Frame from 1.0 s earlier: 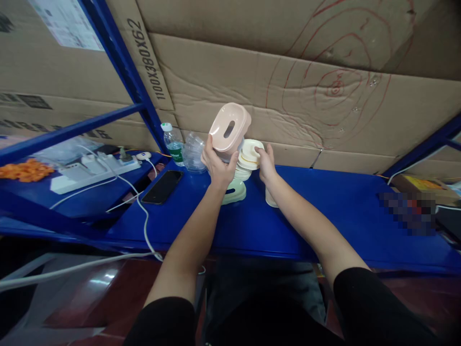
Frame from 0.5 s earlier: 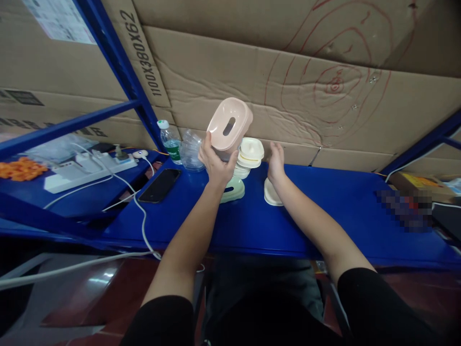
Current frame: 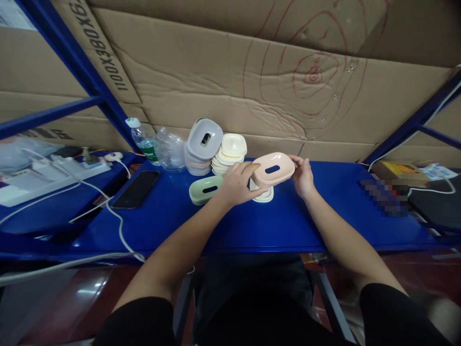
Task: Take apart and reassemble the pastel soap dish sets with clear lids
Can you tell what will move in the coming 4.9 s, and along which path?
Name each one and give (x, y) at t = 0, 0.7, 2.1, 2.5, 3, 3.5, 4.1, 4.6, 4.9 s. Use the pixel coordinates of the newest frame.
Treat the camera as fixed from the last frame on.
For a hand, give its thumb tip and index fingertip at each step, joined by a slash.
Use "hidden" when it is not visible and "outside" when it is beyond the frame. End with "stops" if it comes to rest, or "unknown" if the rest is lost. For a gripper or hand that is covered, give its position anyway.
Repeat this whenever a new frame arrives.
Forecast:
pink slotted soap tray: (273, 169) (290, 164) (262, 186) (261, 188) stops
clear soap dish lid: hidden hidden hidden hidden hidden hidden (174, 137) (233, 150) (282, 161)
left hand: (267, 188)/(260, 164) (262, 195)/(263, 175) (257, 201)/(258, 175) (256, 206)/(252, 179) (246, 174)/(243, 170) (184, 144)/(175, 133) (177, 135)/(168, 130) unknown
right hand: (307, 155)/(287, 154) (298, 158)/(296, 165) (271, 180)/(271, 179) (270, 181)/(266, 179) (270, 184)/(265, 178) (269, 184)/(265, 179) (269, 184)/(265, 179) (273, 177)/(274, 163) (286, 167)/(291, 149)

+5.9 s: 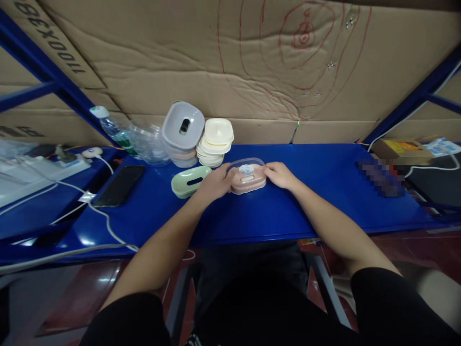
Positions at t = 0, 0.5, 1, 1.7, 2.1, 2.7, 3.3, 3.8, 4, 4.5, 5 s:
pink slotted soap tray: (249, 180) (249, 180) (250, 180) (304, 159) (304, 159) (338, 153) stops
clear soap dish lid: (247, 171) (247, 174) (250, 176) (304, 155) (304, 155) (339, 150) stops
left hand: (235, 170)/(236, 170) (236, 172)/(233, 175) (245, 172)/(245, 179) (243, 175)/(240, 168) (238, 172)/(236, 158) (243, 179)/(244, 168) (240, 167)/(237, 153) (233, 151)/(230, 137) (227, 148)/(227, 138) (224, 147)/(225, 140) (223, 146)/(224, 138)
right hand: (259, 168)/(269, 177) (257, 169)/(269, 180) (248, 184)/(247, 172) (264, 164)/(261, 154) (275, 155)/(282, 142) (315, 146)/(315, 147) (286, 154)/(288, 149) (272, 166)/(272, 156) stops

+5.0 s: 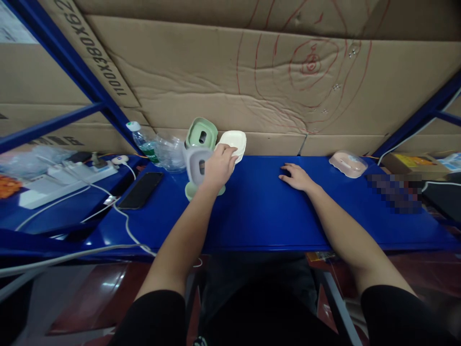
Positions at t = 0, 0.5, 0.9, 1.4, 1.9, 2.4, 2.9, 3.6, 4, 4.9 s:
lavender slotted soap tray: (198, 165) (198, 165) (198, 165) (198, 165) (198, 165) (198, 165) (200, 174) (235, 161) (264, 183) (278, 200)
cream soap dish base: (233, 144) (234, 139) (246, 145) (270, 163) (278, 187) (271, 196) stops
left hand: (235, 157)/(236, 150) (234, 158)/(234, 149) (243, 164)/(244, 156) (263, 181)/(266, 174) (266, 199)/(265, 194) (250, 178)/(247, 173) (200, 169)/(174, 158) (219, 153)/(213, 160) (253, 173)/(251, 183) (270, 203)/(253, 207)
right hand: (279, 176)/(279, 168) (279, 176)/(280, 168) (280, 176)/(279, 168) (261, 193)/(259, 175) (284, 168)/(283, 171) (274, 187)/(276, 185) (273, 187)/(274, 182) (272, 192)/(274, 190) (277, 197)/(278, 194) (281, 190)/(288, 192)

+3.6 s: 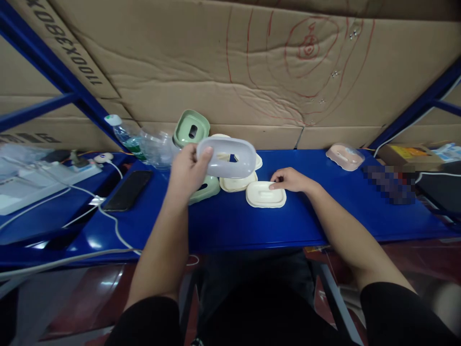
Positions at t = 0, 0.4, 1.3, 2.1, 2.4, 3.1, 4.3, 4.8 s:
lavender slotted soap tray: (227, 158) (260, 180) (275, 197) (264, 190) (260, 193) stops
left hand: (211, 148)/(205, 156) (247, 169)/(247, 179) (266, 199)/(249, 205) (255, 190)/(243, 194) (188, 142)/(184, 142) (166, 144)/(158, 133) (169, 145)/(153, 139) (168, 145)/(154, 141)
right hand: (268, 188)/(270, 186) (273, 193)/(275, 189) (278, 186)/(284, 188) (270, 180)/(272, 180) (270, 181)/(272, 182) (268, 184)/(272, 184) (267, 183)/(269, 181) (267, 183)/(268, 181)

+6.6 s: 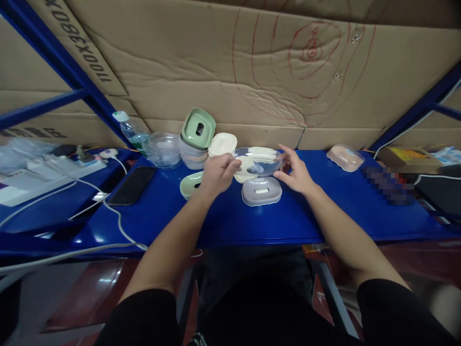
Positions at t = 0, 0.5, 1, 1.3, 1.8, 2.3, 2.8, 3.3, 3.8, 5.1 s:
lavender slotted soap tray: (261, 190) (261, 190) (263, 193) (266, 192) (281, 191) (305, 170) (327, 159) stops
cream soap dish base: (245, 172) (245, 172) (245, 172) (245, 172) (245, 172) (245, 172) (245, 172) (245, 172) (249, 162) (247, 159)
cream soap dish base: (262, 155) (262, 155) (262, 155) (262, 155) (262, 155) (262, 155) (262, 155) (262, 155) (281, 161) (246, 194)
clear soap dish lid: (257, 162) (263, 186) (263, 187) (266, 187) (281, 186) (306, 166) (327, 155) stops
green slotted soap tray: (192, 185) (192, 185) (192, 185) (192, 185) (192, 185) (192, 185) (192, 185) (192, 185) (192, 185) (233, 178)
left hand: (241, 157)/(238, 170) (252, 174)/(250, 179) (251, 179)/(246, 185) (255, 180)/(250, 185) (269, 195)/(261, 199) (262, 191)/(259, 185) (263, 193)/(261, 187) (257, 189)/(255, 178) (247, 181)/(252, 174) (238, 191)/(235, 167)
right hand: (271, 173)/(274, 148) (268, 171)/(271, 179) (267, 174)/(275, 183) (269, 175)/(274, 180) (273, 170)/(279, 156) (305, 172)/(298, 170) (324, 166)/(321, 161) (270, 173)/(271, 157) (290, 169)/(288, 168) (264, 201)/(258, 195)

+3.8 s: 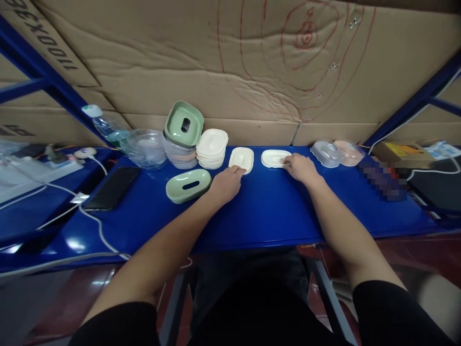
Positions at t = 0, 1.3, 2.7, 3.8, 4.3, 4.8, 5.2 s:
cream soap dish base: (276, 159) (238, 196) (237, 188) stops
green slotted soap tray: (189, 185) (223, 179) (237, 187) stops
clear soap dish lid: hidden hidden (145, 144) (148, 144) (136, 120) (200, 142) (249, 159)
left hand: (240, 181)/(245, 173) (230, 193)/(227, 166) (211, 152)/(204, 139) (158, 152)/(154, 144) (153, 139)/(138, 138) unknown
right hand: (285, 167)/(283, 165) (257, 202)/(251, 196) (254, 202)/(245, 178) (254, 202)/(245, 178) (254, 202)/(245, 178) (254, 192)/(252, 172) (269, 159)/(268, 159)

